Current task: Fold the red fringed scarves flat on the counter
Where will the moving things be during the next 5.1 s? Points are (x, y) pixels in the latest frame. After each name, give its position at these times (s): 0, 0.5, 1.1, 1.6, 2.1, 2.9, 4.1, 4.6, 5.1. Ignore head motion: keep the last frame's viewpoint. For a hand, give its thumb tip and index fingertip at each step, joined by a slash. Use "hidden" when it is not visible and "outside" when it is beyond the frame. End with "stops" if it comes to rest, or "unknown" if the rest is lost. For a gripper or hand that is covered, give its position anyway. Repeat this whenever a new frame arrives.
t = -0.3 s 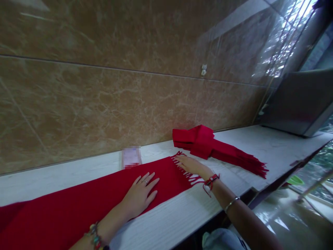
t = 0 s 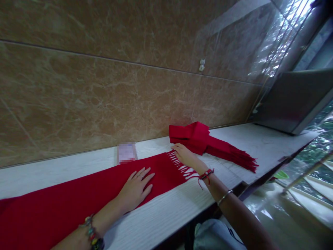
red fringed scarf: (73, 201) (69, 204) (33, 216) outside outside (59, 216) (90, 190) (84, 196) (78, 201)
left hand: (152, 186)/(155, 175) (152, 186)/(154, 174) (123, 193)/(124, 173) (108, 185)/(107, 173) (108, 175)/(108, 176) (121, 152)/(123, 147) (167, 153)/(168, 150) (158, 192)/(159, 174) (135, 190)/(142, 188)
right hand: (176, 154)/(169, 151) (171, 156)/(168, 153) (162, 181)/(157, 168) (118, 224)/(114, 212) (108, 232)/(106, 234) (120, 199)/(117, 198) (184, 181)/(176, 177) (183, 179)/(178, 177) (181, 180)/(177, 180)

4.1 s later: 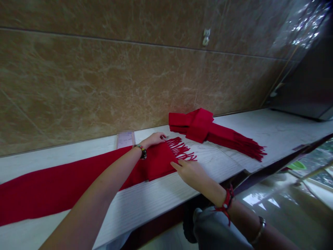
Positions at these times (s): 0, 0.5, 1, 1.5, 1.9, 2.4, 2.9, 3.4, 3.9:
red fringed scarf: (88, 174) (81, 178) (75, 182) (72, 187) (68, 185) (76, 183) (60, 190) (34, 197) (30, 195)
left hand: (165, 141)/(166, 138) (152, 177)/(154, 161) (129, 175)/(136, 173) (131, 182)/(140, 178) (146, 164)/(149, 160) (150, 166)/(143, 154) (132, 172)/(128, 159) (109, 181)/(110, 167) (92, 193)/(110, 183)
right hand: (179, 168)/(171, 164) (178, 165)/(173, 164) (175, 167)/(172, 167) (177, 167)/(174, 170) (166, 153)/(160, 149) (155, 153)/(155, 145) (157, 150)/(156, 142) (143, 154)/(140, 147) (138, 183)/(134, 182)

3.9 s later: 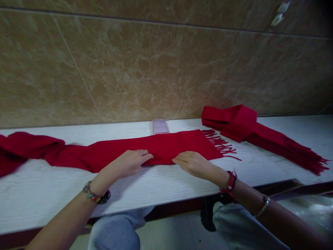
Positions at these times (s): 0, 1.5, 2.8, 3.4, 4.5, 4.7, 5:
red fringed scarf: (104, 153) (105, 153) (102, 153) (101, 156) (100, 156) (98, 156) (90, 157)
left hand: (141, 163)/(152, 159) (145, 172)/(148, 172) (121, 170)/(132, 166) (129, 166)/(133, 167) (119, 177)/(136, 167) (145, 167)/(151, 164) (130, 149)/(127, 143)
right hand: (178, 164)/(173, 163) (176, 167)/(172, 166) (173, 170)/(167, 166) (156, 166)/(155, 168) (185, 162)/(178, 162) (177, 178)/(166, 167) (176, 180)/(165, 168)

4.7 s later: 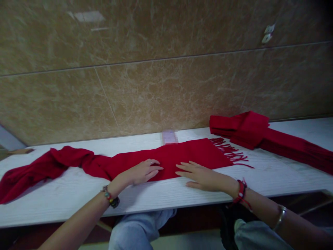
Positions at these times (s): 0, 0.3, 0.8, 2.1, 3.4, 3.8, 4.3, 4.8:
red fringed scarf: (121, 162) (115, 164) (117, 161) (126, 172) (151, 152) (156, 153) (153, 157) (144, 157)
left hand: (157, 172)/(163, 171) (145, 157)/(141, 153) (148, 153)/(145, 147) (151, 150)/(152, 150) (204, 132)/(207, 131) (205, 136)/(207, 136) (206, 134)/(205, 133) (175, 161)/(176, 154)
right hand: (187, 185)/(176, 173) (186, 185)/(175, 174) (186, 185)/(175, 174) (153, 182)/(151, 183) (228, 158)/(224, 159) (232, 161)/(223, 158) (236, 159)/(227, 154) (229, 161)/(220, 156)

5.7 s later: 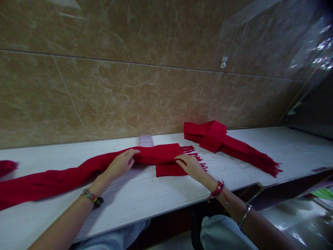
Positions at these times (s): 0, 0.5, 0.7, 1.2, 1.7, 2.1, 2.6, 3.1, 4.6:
red fringed scarf: (99, 164) (100, 163) (99, 164) (102, 164) (106, 163) (108, 163) (109, 162) (111, 162) (120, 158)
left hand: (132, 158)/(139, 152) (141, 165)/(144, 161) (141, 169)/(144, 169) (142, 174)/(146, 176) (156, 173)/(156, 173) (158, 173)/(158, 174) (158, 175)/(163, 174) (157, 174)/(165, 172) (175, 148)/(178, 147)
right hand: (177, 161)/(173, 160) (176, 162)/(174, 163) (179, 169)/(176, 170) (181, 173)/(180, 173) (189, 171)/(182, 169) (189, 168)/(182, 167) (190, 171)/(187, 173) (189, 165)/(185, 167) (184, 157)/(182, 151)

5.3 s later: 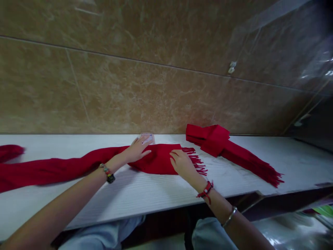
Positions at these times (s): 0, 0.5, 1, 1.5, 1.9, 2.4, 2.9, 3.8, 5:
red fringed scarf: (101, 156) (77, 166) (69, 167) (80, 165) (85, 158) (81, 158) (92, 157) (85, 158) (81, 157)
left hand: (150, 151)/(152, 142) (126, 164)/(134, 156) (120, 170)/(127, 156) (46, 177)/(63, 167) (54, 145)/(68, 135) (129, 179)/(136, 166) (136, 168)/(139, 168) (136, 167)/(134, 169) (124, 166)/(127, 165)
right hand: (171, 158)/(168, 155) (152, 169)/(150, 162) (152, 173)/(147, 171) (153, 171)/(149, 173) (153, 171)/(149, 172) (153, 171)/(149, 169) (151, 169)/(149, 167) (143, 171)/(142, 166) (146, 168)/(146, 168)

